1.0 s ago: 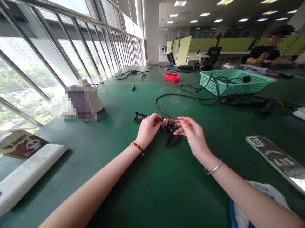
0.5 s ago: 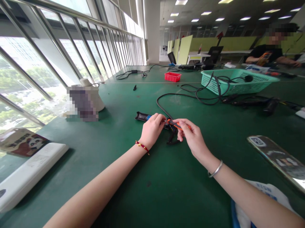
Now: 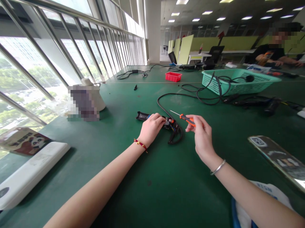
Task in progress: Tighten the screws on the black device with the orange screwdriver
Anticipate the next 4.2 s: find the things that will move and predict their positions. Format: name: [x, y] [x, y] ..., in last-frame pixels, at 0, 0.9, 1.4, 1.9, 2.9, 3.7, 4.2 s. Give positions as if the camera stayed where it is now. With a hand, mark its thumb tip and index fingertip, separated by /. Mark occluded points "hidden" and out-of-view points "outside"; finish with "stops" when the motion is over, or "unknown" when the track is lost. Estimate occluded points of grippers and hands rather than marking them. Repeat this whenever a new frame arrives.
orange and black screwdriver: [186, 119] [183, 123] [181, 124] [194, 118] [187, 124] [187, 125] [186, 127]
left hand: [164, 122]/[164, 122] [171, 126]/[170, 124] [171, 126]/[170, 125] [168, 127]/[170, 125] [162, 126]/[160, 117] stops
right hand: [194, 116]/[187, 118] [188, 119]/[182, 121] [186, 119]/[180, 121] [195, 117]/[197, 114] [186, 125]/[187, 123] [186, 126]/[187, 123] [182, 126]/[187, 128]

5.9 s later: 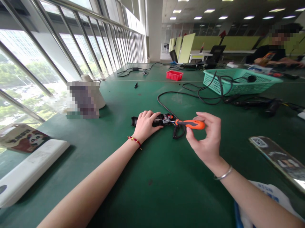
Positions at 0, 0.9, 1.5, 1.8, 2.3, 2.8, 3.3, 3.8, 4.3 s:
orange and black screwdriver: [188, 124] [187, 130] [186, 127] [186, 125] [187, 130] [184, 128] [184, 134] [161, 111] [128, 107]
black corded device with blue band: [156, 121] [156, 121] [156, 121] [156, 121] [156, 121] [158, 120] [156, 120] [160, 121] [151, 125]
left hand: [162, 126]/[160, 114] [162, 126]/[160, 113] [162, 127]/[160, 113] [162, 126]/[160, 113] [162, 126]/[162, 114] [161, 127]/[163, 115] [170, 134]/[175, 120] [162, 119]/[163, 100] [132, 110]/[124, 94]
right hand: [186, 129]/[196, 115] [185, 129]/[190, 120] [185, 130]/[191, 119] [185, 129]/[191, 119] [184, 130]/[189, 123] [182, 132]/[188, 122] [177, 136]/[183, 124] [177, 129]/[179, 115] [154, 163]/[148, 148]

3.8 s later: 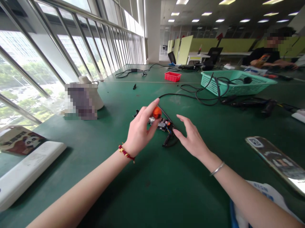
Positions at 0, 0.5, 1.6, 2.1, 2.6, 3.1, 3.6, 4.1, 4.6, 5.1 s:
orange and black screwdriver: [157, 113] [125, 110] [124, 110] [125, 110] [126, 111] [126, 112] [124, 112] [123, 112] [165, 151] [179, 138]
black corded device with blue band: [156, 123] [147, 127] [146, 127] [147, 127] [148, 127] [148, 127] [148, 127] [148, 126] [146, 123] [148, 126]
left hand: [158, 121]/[159, 102] [129, 112]/[121, 97] [129, 114]/[119, 96] [130, 114]/[122, 98] [132, 116]/[122, 100] [134, 117]/[127, 102] [131, 115]/[122, 94] [131, 113]/[121, 105] [171, 161]/[175, 144] [149, 122]/[150, 110]
right hand: [173, 130]/[175, 117] [151, 164]/[145, 150] [153, 163]/[149, 154] [154, 162]/[150, 154] [154, 163]/[151, 155] [154, 162]/[151, 156] [155, 162]/[151, 156] [156, 162]/[151, 155] [161, 149]/[165, 147] [172, 136]/[171, 129]

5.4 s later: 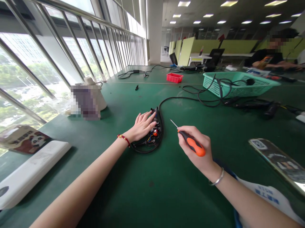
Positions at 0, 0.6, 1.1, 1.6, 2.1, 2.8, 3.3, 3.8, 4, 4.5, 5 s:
orange and black screwdriver: [189, 140] [189, 138] [202, 131] [195, 129] [193, 130] [196, 125] [196, 125] [195, 123] [195, 127] [194, 123] [195, 130]
left hand: [155, 122]/[156, 113] [148, 118]/[161, 114] [150, 127]/[147, 120] [149, 127]/[147, 120] [150, 128]/[148, 121] [153, 130]/[151, 123] stops
right hand: [180, 136]/[177, 132] [181, 137]/[185, 134] [196, 125]/[198, 131] [189, 124]/[191, 128] [187, 125]/[191, 125] [191, 124]/[200, 117] [191, 124]/[200, 117] [190, 125]/[200, 115] [190, 125]/[198, 117] [190, 127]/[198, 117] [189, 126]/[193, 121]

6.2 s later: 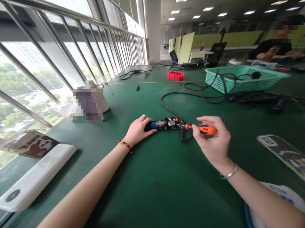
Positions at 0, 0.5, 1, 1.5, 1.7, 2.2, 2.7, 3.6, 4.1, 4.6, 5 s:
orange and black screwdriver: [198, 129] [198, 124] [198, 122] [200, 128] [198, 120] [200, 126] [200, 129] [199, 124] [199, 121] [200, 124] [200, 127]
right hand: [193, 127]/[198, 120] [195, 127]/[201, 118] [195, 126]/[202, 117] [195, 125]/[200, 121] [197, 125]/[204, 115] [195, 124]/[201, 118] [195, 125]/[199, 121] [195, 126]/[201, 118] [197, 126]/[203, 116] [196, 125]/[203, 116] [196, 125]/[200, 120]

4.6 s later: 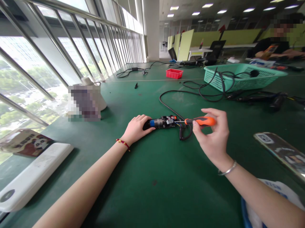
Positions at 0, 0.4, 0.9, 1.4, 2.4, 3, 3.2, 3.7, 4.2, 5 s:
orange and black screwdriver: [197, 122] [197, 124] [194, 131] [171, 156] [169, 157] [191, 118] [186, 120] [186, 121] [193, 119] [182, 122]
black corded device with blue band: [158, 123] [157, 123] [160, 122] [154, 123] [99, 114] [158, 125] [163, 129] [163, 129] [168, 121] [159, 120]
left hand: [155, 128]/[152, 122] [155, 128]/[152, 121] [159, 127]/[157, 118] [153, 129]/[149, 124] [106, 114]/[98, 112] [156, 127]/[155, 120] [161, 128]/[161, 122] [120, 123]/[130, 116] [130, 127]/[134, 128] [161, 132]/[165, 132]
right hand: [193, 122]/[200, 113] [193, 123]/[197, 117] [185, 131]/[187, 130] [166, 159]/[168, 161] [168, 165]/[166, 164] [185, 127]/[182, 120] [183, 126]/[180, 120] [181, 132]/[181, 122] [185, 127]/[188, 120] [178, 132]/[177, 125]

